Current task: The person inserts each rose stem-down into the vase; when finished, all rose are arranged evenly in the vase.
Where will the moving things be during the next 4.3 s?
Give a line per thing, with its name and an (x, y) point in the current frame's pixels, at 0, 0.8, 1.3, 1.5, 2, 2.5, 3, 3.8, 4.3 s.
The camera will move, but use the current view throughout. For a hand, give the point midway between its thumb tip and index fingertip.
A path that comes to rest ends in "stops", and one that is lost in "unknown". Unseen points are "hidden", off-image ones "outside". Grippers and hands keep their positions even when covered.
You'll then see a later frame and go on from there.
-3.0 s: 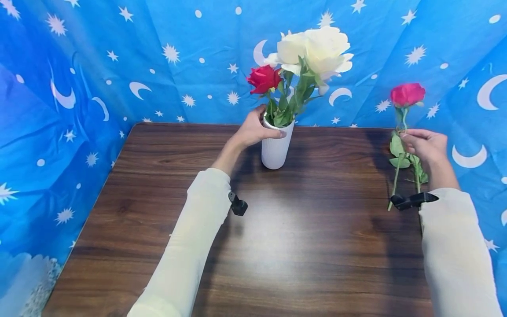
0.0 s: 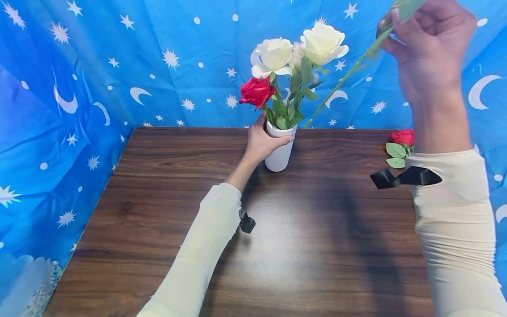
red rose with long stem: (386, 33) (338, 33) (311, 42) (302, 49) (290, 60) (280, 72) (277, 84) (279, 99) (280, 96)
right hand: (392, 8) (344, 20) (312, 38) (304, 44) (291, 56) (283, 71) (279, 86) (279, 106) (284, 99)

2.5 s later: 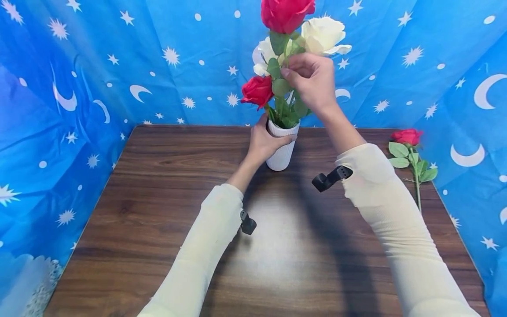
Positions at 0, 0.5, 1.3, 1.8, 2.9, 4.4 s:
red rose with long stem: (283, 69) (279, 81) (281, 97) stops
right hand: (286, 68) (282, 83) (281, 104) (287, 97) (322, 118) (416, 139)

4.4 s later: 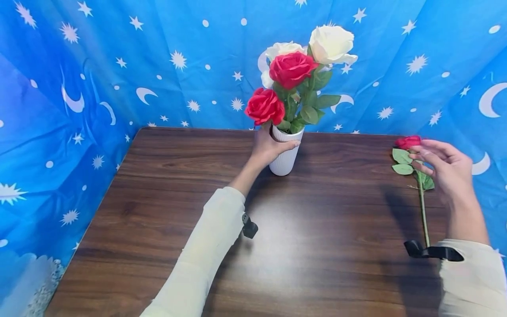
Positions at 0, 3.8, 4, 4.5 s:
red rose with long stem: (420, 181) (429, 143) (433, 135) (434, 112)
right hand: (421, 146) (427, 138) (433, 126) (438, 103)

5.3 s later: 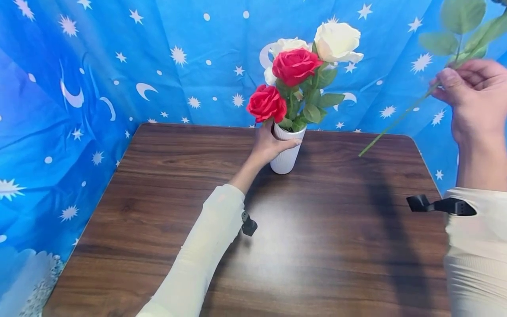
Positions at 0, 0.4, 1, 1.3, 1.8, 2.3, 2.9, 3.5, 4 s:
red rose with long stem: (444, 79) (451, 61) (450, 31) (423, 30) (386, 31) (357, 47) (330, 68) (317, 88) (304, 107)
right hand: (449, 69) (462, 48) (460, 16) (437, 6) (393, 13) (362, 35) (332, 67) (318, 87) (303, 114)

